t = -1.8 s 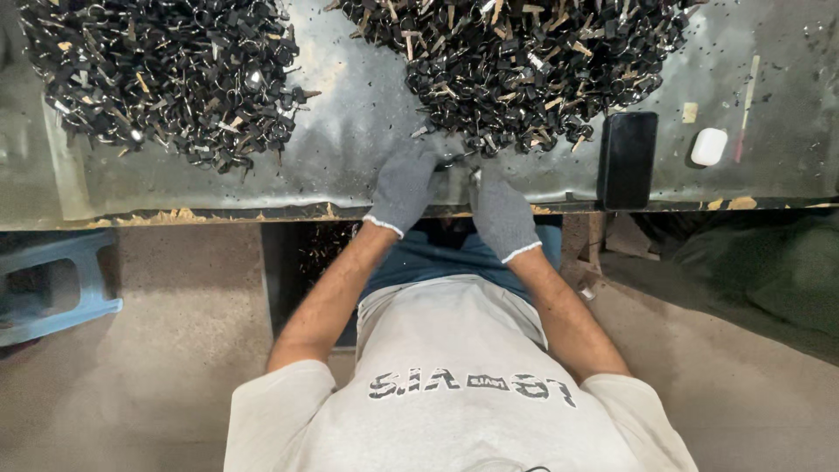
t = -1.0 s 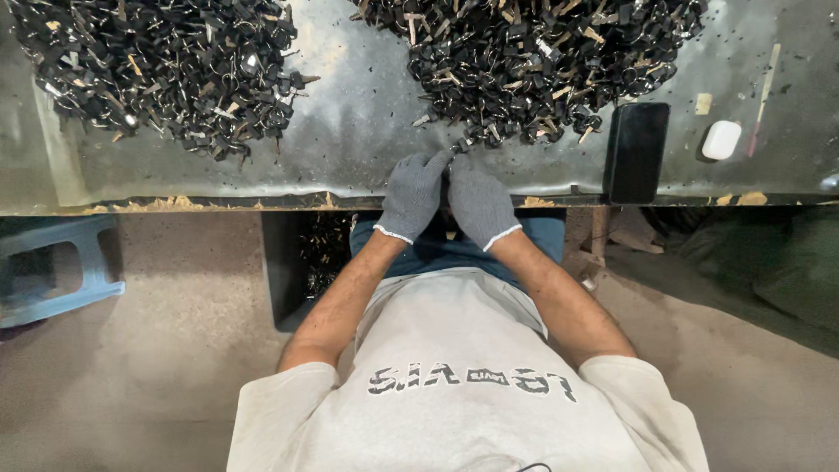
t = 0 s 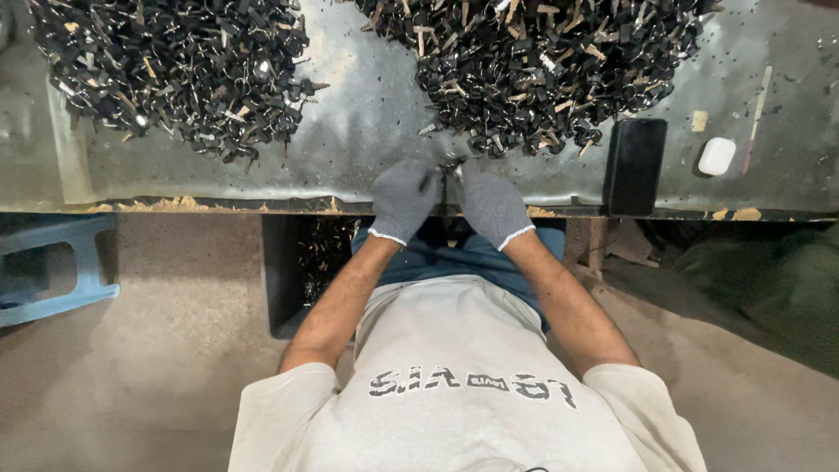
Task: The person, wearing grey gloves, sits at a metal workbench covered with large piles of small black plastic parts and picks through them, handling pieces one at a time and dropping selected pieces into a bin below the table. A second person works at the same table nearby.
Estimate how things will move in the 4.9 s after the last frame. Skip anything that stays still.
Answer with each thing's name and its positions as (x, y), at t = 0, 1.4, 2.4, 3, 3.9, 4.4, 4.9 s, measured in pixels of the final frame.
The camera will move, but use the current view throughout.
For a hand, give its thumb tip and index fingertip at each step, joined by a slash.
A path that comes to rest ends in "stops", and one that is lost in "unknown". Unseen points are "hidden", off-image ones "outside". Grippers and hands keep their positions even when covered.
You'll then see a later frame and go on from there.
left hand: (438, 167)/(434, 160) (444, 169)/(446, 155) (447, 163)/(453, 150) (444, 168)/(448, 162) (442, 177)/(458, 157) (444, 178)/(460, 157) (447, 176)/(437, 176)

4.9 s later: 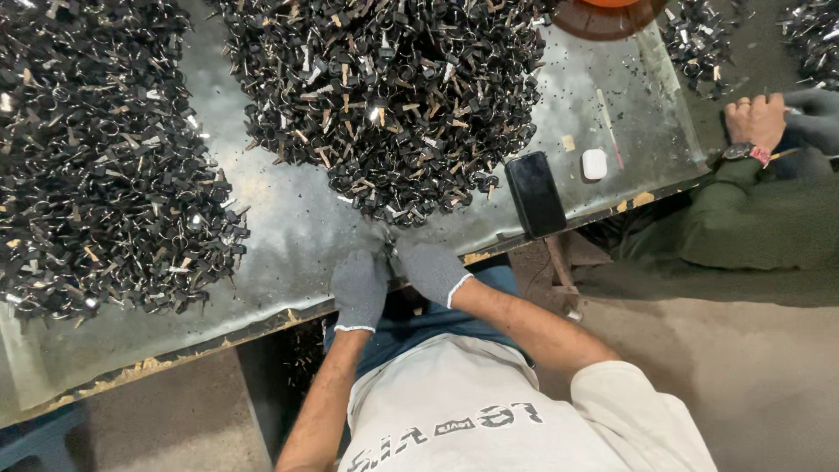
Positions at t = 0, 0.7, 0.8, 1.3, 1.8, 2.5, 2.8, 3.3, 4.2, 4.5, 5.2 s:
small silver metal tool: hidden hidden (392, 247) (402, 261) (402, 273) (393, 251) (391, 254) hidden hidden hidden hidden
left hand: (381, 254)/(372, 258) (383, 260)/(379, 261) (386, 260)/(381, 260) (379, 256)/(373, 248) (377, 249)/(385, 222) (385, 255)/(378, 249) (381, 259)/(378, 252) (375, 255)/(376, 252) (386, 249)/(381, 245) stops
right hand: (399, 257)/(397, 245) (405, 254)/(402, 234) (399, 259)/(391, 228) (409, 266)/(404, 245) (404, 286)/(404, 264) (395, 261)/(401, 243) (395, 265)/(398, 247) (394, 260)/(395, 250) (408, 253)/(407, 238) (402, 252)/(403, 239) (398, 244)/(401, 230)

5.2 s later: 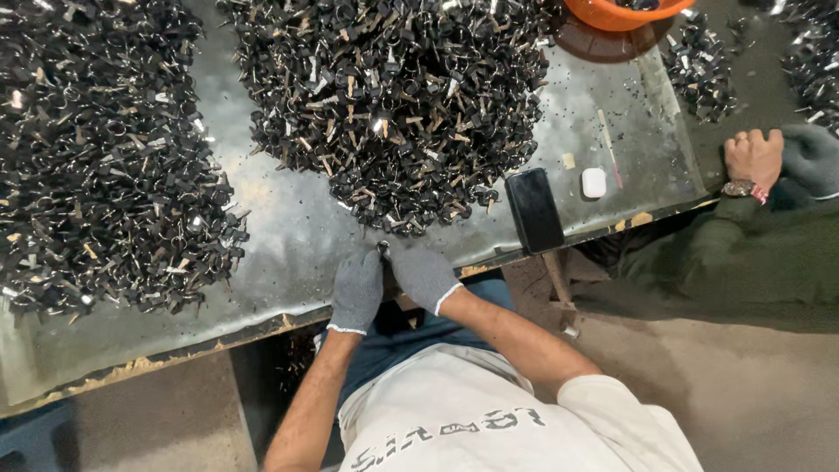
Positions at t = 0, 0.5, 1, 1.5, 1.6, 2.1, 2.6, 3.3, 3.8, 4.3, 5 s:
small silver metal tool: hidden hidden hidden hidden (392, 257) (394, 254) hidden hidden (392, 270) (392, 265) (406, 275)
left hand: (378, 261)/(379, 250) (381, 259)/(380, 249) (379, 263)/(380, 254) (383, 265)/(380, 258) (382, 265)/(382, 257) (377, 266)/(379, 249) (377, 275)/(383, 254) (381, 278)/(373, 274) (384, 278)/(379, 279) (385, 276)/(379, 278) (378, 274)/(367, 275)
right hand: (396, 252)/(400, 238) (394, 261)/(398, 250) (401, 272)/(401, 250) (406, 274)/(405, 254) (395, 270)/(397, 252) (397, 269)/(401, 256) (398, 274)/(396, 259) (408, 285)/(405, 269) (408, 270)/(409, 257) (401, 276)/(403, 260) (410, 284)/(413, 264)

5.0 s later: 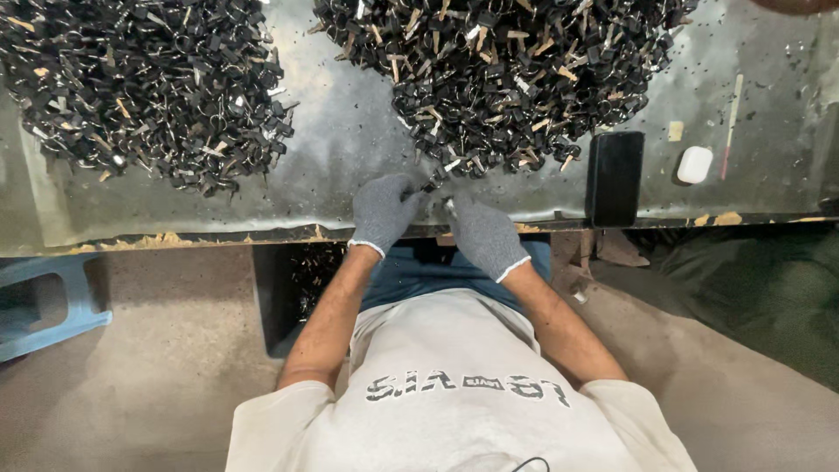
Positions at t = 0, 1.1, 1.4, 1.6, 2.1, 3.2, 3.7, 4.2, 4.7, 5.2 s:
small silver metal tool: (450, 205) (454, 193) (437, 188) (440, 185) (447, 177) (449, 208) (450, 201) (441, 192) (449, 187) (441, 183)
left hand: (421, 196)/(409, 194) (423, 191)/(418, 157) (420, 193)/(423, 177) (422, 190)/(424, 183) (421, 195)/(420, 189) (417, 199)/(426, 178) (423, 192)/(419, 177) (424, 194)/(420, 184) (424, 189)/(424, 174) (422, 190)/(423, 183)
right hand: (451, 214)/(460, 194) (453, 208)/(465, 194) (436, 202)/(444, 165) (444, 211)/(448, 172) (438, 197)/(451, 182) (444, 220)/(453, 200) (450, 213)/(462, 199) (441, 207)/(454, 166) (446, 198)/(456, 171) (442, 191)/(449, 168)

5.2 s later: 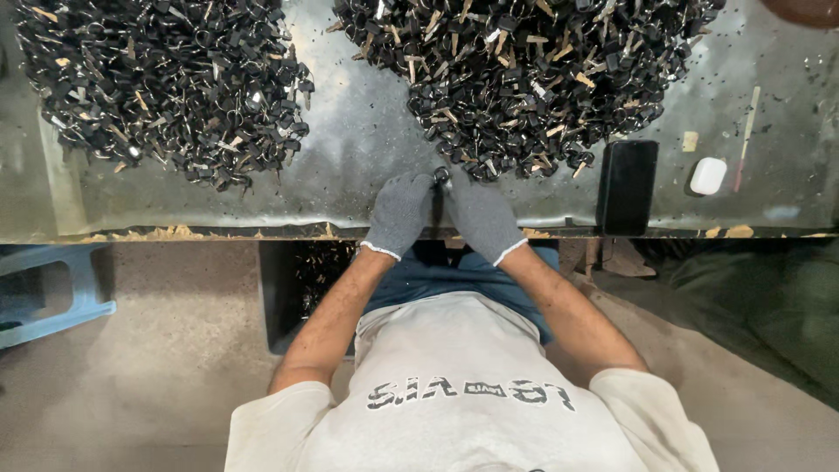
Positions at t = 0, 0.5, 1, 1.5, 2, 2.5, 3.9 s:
left hand: (429, 191)/(430, 185) (426, 195)/(428, 167) (426, 191)/(430, 177) (426, 195)/(435, 177) (434, 197)/(423, 197) (433, 202)/(425, 201) (425, 202)/(419, 168)
right hand: (449, 193)/(456, 171) (443, 196)/(452, 170) (449, 199)/(457, 182) (441, 201)/(450, 183) (456, 212)/(460, 199) (457, 207)/(463, 173) (454, 217)/(464, 198)

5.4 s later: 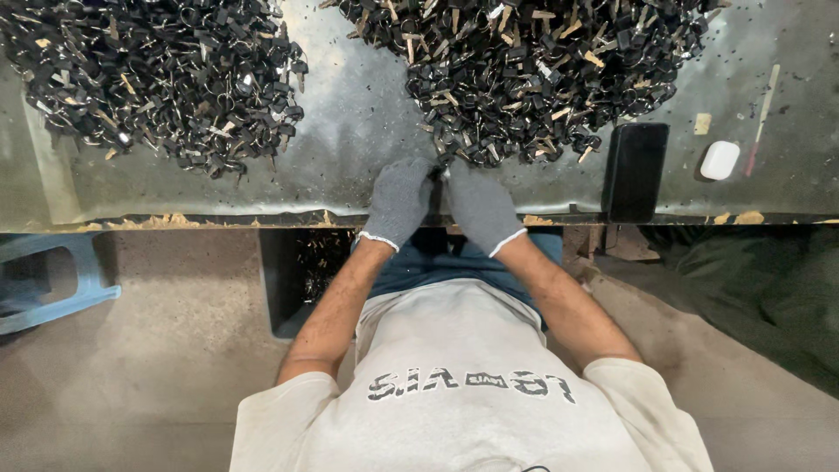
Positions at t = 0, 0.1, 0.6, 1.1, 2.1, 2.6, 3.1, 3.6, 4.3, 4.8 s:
small silver metal tool: (446, 174) (447, 176) (456, 183) (457, 183) (446, 170) (444, 180) (443, 178) (458, 191) (444, 177) hidden
black-headed key set: hidden hidden hidden hidden hidden (454, 157) (454, 157) (444, 171) (440, 160) hidden
left hand: (427, 182)/(430, 171) (427, 179)/(431, 170) (423, 172)/(414, 136) (435, 166)/(445, 141) (433, 180)/(435, 171) (432, 182)/(425, 178) (429, 183)/(423, 182) (423, 186)/(432, 164) (431, 179)/(432, 157) (427, 185)/(430, 175)

